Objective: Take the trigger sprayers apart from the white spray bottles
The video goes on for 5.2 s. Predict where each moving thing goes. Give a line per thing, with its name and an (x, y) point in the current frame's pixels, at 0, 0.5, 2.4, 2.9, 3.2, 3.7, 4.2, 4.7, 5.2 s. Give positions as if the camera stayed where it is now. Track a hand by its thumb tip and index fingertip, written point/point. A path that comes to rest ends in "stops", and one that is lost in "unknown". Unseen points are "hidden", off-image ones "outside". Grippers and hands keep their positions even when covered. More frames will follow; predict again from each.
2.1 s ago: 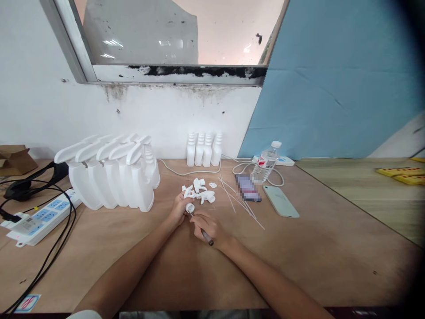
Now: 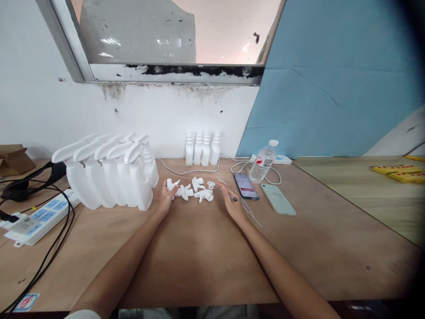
white trigger sprayer: (173, 185) (174, 185) (182, 186) stops
white spray bottle: (139, 186) (139, 186) (177, 201) (208, 220) (209, 214) (207, 223) (203, 219) (200, 214) (188, 203)
white trigger sprayer: (133, 152) (133, 152) (234, 205) (236, 182) (236, 183) (236, 184) (243, 180) (244, 180) (288, 174)
left hand: (178, 186)/(173, 184) (179, 189)/(173, 181) (222, 213)/(228, 187) (220, 224)/(211, 189) (223, 236)/(215, 196) (216, 232)/(216, 203) (202, 208)/(217, 207) (198, 193)/(221, 208) (185, 185)/(207, 200)
right hand: (223, 189)/(216, 184) (220, 191)/(213, 188) (211, 207)/(214, 206) (227, 185)/(232, 194) unknown

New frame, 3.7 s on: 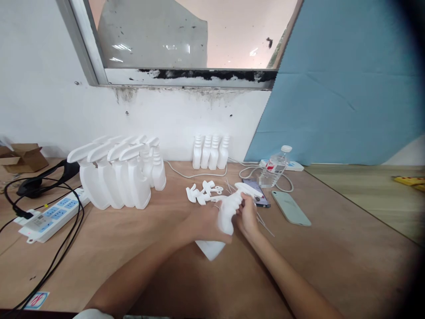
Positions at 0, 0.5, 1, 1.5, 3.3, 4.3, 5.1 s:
white spray bottle: (218, 230) (214, 225) (211, 220) (198, 208) (189, 154) stops
white trigger sprayer: (248, 191) (256, 187) (256, 187) (306, 183) (232, 184) (203, 202) (198, 208)
thin plastic dip tube: hidden hidden hidden (262, 178) (240, 236) (242, 251) (240, 260)
left hand: (228, 241)/(227, 209) (215, 215)/(229, 214) (209, 198)/(233, 215) (197, 190)/(218, 206) (189, 169)/(188, 159) (196, 203)/(200, 209) (204, 207)/(199, 203)
right hand: (241, 193)/(239, 198) (249, 189)/(243, 191) (252, 191)/(243, 188) (314, 186)/(305, 183) (240, 190)/(232, 190) (213, 208)/(214, 218) (203, 205)/(211, 218)

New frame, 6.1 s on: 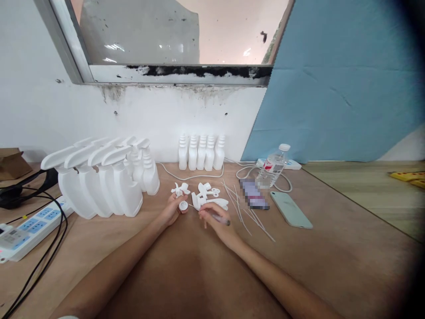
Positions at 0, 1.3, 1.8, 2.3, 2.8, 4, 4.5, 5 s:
small screwdriver: (219, 218) (202, 240) (206, 237) (206, 237) (213, 226) (228, 211) stops
white trigger sprayer: (183, 206) (186, 209) (184, 209) (184, 208) (185, 213) (176, 196) (184, 197) (184, 204)
left hand: (189, 196)/(183, 195) (192, 201)/(186, 201) (190, 201)/(186, 201) (189, 200)/(184, 200) (195, 207)/(189, 206) (184, 194)/(178, 193) (186, 202)/(185, 193) (180, 196)/(192, 194)
right hand: (202, 212)/(202, 212) (198, 234)/(196, 238) (198, 229)/(197, 236) (199, 230)/(199, 237) (202, 225)/(201, 235) (222, 204)/(214, 197) (222, 202)/(215, 194) (221, 204)/(214, 199)

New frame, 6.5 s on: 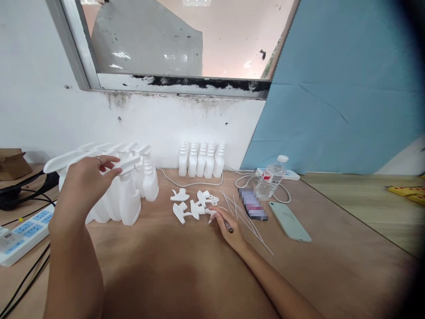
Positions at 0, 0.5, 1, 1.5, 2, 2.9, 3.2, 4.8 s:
small screwdriver: (226, 223) (212, 218) (235, 193) (246, 200) (253, 205) (250, 192) (276, 194) outside
white spray bottle: (129, 201) (174, 241) (204, 211) (207, 205) (210, 202) (202, 218) (200, 231) (175, 161)
white trigger sprayer: (126, 165) (190, 190) (223, 173) (236, 174) (241, 179) (236, 167) (260, 166) outside
left hand: (121, 168)/(118, 163) (172, 188)/(169, 183) (209, 203)/(207, 180) (205, 198)/(207, 181) unknown
right hand: (217, 215)/(211, 209) (193, 218)/(192, 205) (209, 178)/(217, 180) (217, 178)/(223, 180) (220, 180)/(230, 189) (222, 181)/(226, 180) (248, 180)/(237, 175) outside

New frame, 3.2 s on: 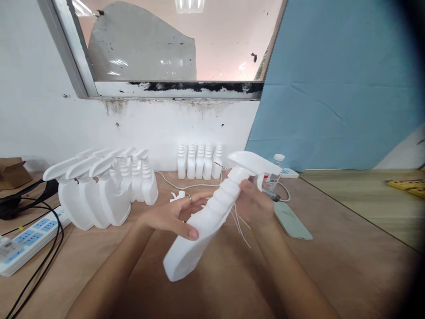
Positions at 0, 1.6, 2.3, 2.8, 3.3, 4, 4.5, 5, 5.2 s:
small screwdriver: (268, 192) outside (422, 202) (394, 192) (288, 224) (224, 243) (260, 222) (220, 252) (215, 253)
white spray bottle: (198, 232) (174, 164) stops
white trigger sprayer: (253, 166) outside outside outside (268, 205) (195, 233) (189, 232) stops
thin plastic dip tube: hidden (347, 150) (312, 155) (304, 159) (283, 197) (261, 239) (237, 227) (257, 246) (257, 246)
left hand: (200, 237)/(218, 195) (176, 163)/(170, 157) (178, 163)/(173, 162) (178, 163)/(173, 164) (202, 204)/(205, 206) (197, 230)/(196, 223) (189, 216)/(192, 223) stops
right hand: (241, 180)/(232, 176) outside (410, 152)/(372, 154) (378, 149)/(355, 141) unknown

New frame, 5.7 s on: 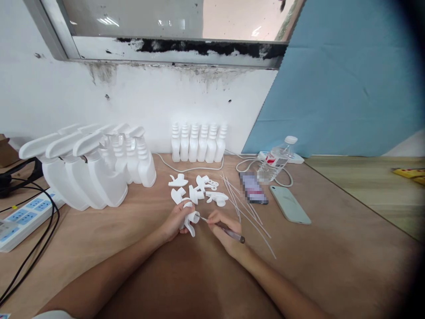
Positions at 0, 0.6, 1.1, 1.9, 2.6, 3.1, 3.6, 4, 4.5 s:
small screwdriver: (229, 232) (226, 228) (221, 227) (229, 237) (220, 250) (220, 247) (213, 253) (230, 226) (239, 209)
left hand: (196, 208)/(193, 210) (195, 211)/(192, 212) (191, 207)/(189, 211) (198, 216)/(194, 218) (191, 209)/(189, 213) (192, 205)/(190, 210) (190, 200)/(191, 210) stops
right hand: (211, 224)/(209, 229) (208, 223)/(209, 227) (202, 224)/(197, 225) (208, 228)/(205, 240) (203, 236)/(196, 245) (202, 229)/(190, 232) (202, 232)/(186, 223) (218, 210)/(209, 202) (227, 197)/(220, 188)

